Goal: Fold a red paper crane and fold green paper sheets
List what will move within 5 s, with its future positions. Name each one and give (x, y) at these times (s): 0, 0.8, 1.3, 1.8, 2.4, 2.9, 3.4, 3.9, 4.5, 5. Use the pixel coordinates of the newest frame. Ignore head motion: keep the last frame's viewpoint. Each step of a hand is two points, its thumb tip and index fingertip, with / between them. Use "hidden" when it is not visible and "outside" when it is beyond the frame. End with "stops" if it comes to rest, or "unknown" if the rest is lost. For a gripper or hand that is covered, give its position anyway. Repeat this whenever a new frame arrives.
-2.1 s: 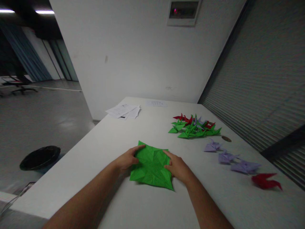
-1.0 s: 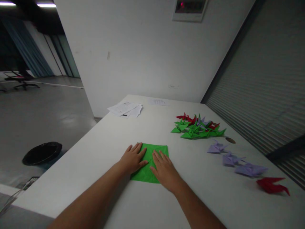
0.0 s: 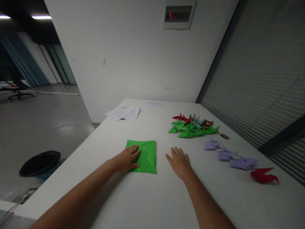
creased green paper sheet: (142, 156) (111, 129) stops
green origami crane paper: (187, 134) (187, 134) (187, 134) (185, 132) (161, 151) (157, 155) (154, 155) (153, 153) (152, 158) (153, 158)
left hand: (139, 167)/(141, 151) (123, 153)/(123, 148) (125, 147)/(127, 144) (149, 166)/(150, 168) (156, 154)/(156, 149) (153, 158)/(149, 155) (145, 154)/(148, 156) (149, 150)/(147, 144) (149, 158)/(150, 158) (148, 156)/(149, 157)
right hand: (167, 155)/(172, 149) (166, 156)/(170, 150) (180, 139)/(183, 136) (182, 126)/(184, 127) (159, 151)/(162, 149) (158, 154)/(160, 157) (162, 153)/(158, 154) (157, 162)/(153, 161) (155, 159)/(159, 156) (158, 158)/(161, 163)

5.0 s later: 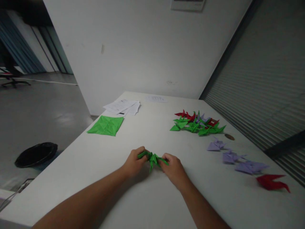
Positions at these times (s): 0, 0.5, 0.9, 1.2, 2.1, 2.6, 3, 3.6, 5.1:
green origami crane paper: (153, 159) (153, 163) (156, 162) (156, 162) (161, 172) (156, 161) (157, 159) (157, 158) (160, 158)
left hand: (148, 157)/(149, 158) (148, 161)/(144, 159) (154, 162)/(149, 154) (154, 168)/(152, 153) (156, 167)/(154, 160) (150, 158)/(147, 156) (153, 157)/(148, 151) (159, 164)/(155, 153) (152, 164)/(151, 153)
right hand: (159, 160)/(163, 165) (154, 168)/(154, 160) (160, 158)/(157, 157) (161, 155)/(161, 156) (154, 158)/(160, 159) (157, 166)/(156, 156) (161, 154)/(160, 159) (159, 162)/(156, 161) (163, 160)/(162, 149)

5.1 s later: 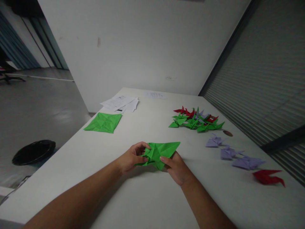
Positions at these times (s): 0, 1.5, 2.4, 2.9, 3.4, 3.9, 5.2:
green origami crane paper: (157, 155) (152, 161) (153, 157) (152, 160) (150, 163) (150, 159) (153, 157)
left hand: (149, 161)/(149, 150) (140, 149)/(144, 141) (134, 158)/(144, 137) (142, 148)/(142, 137) (143, 148)/(143, 143) (153, 172)/(155, 150) (142, 158)/(142, 143)
right hand: (160, 157)/(159, 146) (163, 154)/(161, 151) (170, 154)/(168, 149) (165, 152)/(162, 149) (161, 154)/(164, 157) (149, 161)/(150, 149) (165, 153)/(168, 147)

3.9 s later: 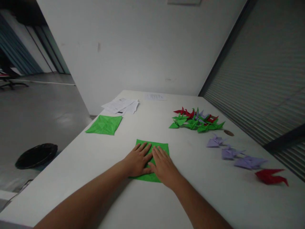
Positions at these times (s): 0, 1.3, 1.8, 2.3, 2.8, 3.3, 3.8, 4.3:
green origami crane paper: (151, 160) (154, 158) (154, 159) (155, 154) (140, 136) (110, 128) (106, 128) (106, 128)
green origami crane: (176, 125) (176, 125) (176, 125) (176, 125) (176, 125) (176, 125) (177, 124) (159, 140)
left hand: (154, 173)/(156, 151) (143, 159)/(143, 144) (143, 159)/(142, 143) (141, 148)/(135, 133) (127, 132)/(125, 122) (114, 130)/(114, 125) (136, 147)/(138, 143) (155, 151)/(153, 138)
right hand: (150, 163)/(151, 150) (166, 154)/(169, 148) (165, 153)/(169, 144) (166, 150)/(171, 141) (175, 145)/(181, 139) (176, 141)/(178, 137) (177, 131)/(174, 125) (159, 142)/(159, 140)

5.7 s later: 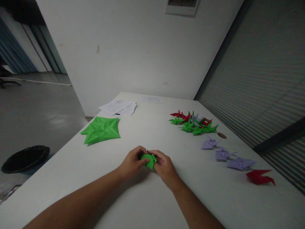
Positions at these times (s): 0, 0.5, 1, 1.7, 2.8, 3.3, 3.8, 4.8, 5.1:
green origami crane: (150, 160) (147, 158) (149, 162) (149, 161) (154, 158) (156, 157) (151, 161) (148, 161) (148, 164)
left hand: (151, 159)/(146, 156) (151, 171)/(150, 154) (149, 161)/(146, 155) (151, 162)/(146, 156) (150, 160)/(146, 161) (151, 161)/(153, 163) (153, 165)/(149, 159) (147, 154)/(144, 157) (150, 159)/(148, 156)
right hand: (152, 163)/(148, 154) (149, 164)/(149, 160) (152, 157)/(153, 160) (150, 158)/(154, 155) (159, 148)/(158, 153) (152, 154)/(155, 155) (150, 161)/(157, 151) (151, 156)/(154, 160) (149, 159)/(152, 162)

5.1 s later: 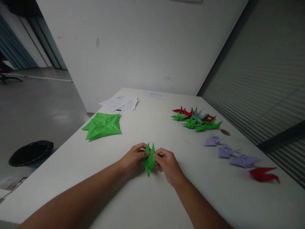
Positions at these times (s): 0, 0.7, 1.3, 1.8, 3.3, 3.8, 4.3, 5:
green origami crane: (150, 160) (150, 155) (148, 147) (149, 151) (150, 154) (152, 157) (151, 155) (150, 157)
left hand: (151, 155)/(150, 152) (150, 152)/(143, 147) (149, 149)/(149, 154) (153, 159)/(151, 160) (149, 149)/(149, 146) (148, 158)/(153, 149) (147, 162)/(153, 148) (145, 161)/(152, 150)
right hand: (151, 155)/(154, 158) (154, 154)/(153, 156) (153, 157)/(153, 158) (152, 154)/(154, 151) (154, 154)/(152, 156) (152, 154)/(154, 157) (148, 163)/(151, 153) (153, 160)/(154, 163)

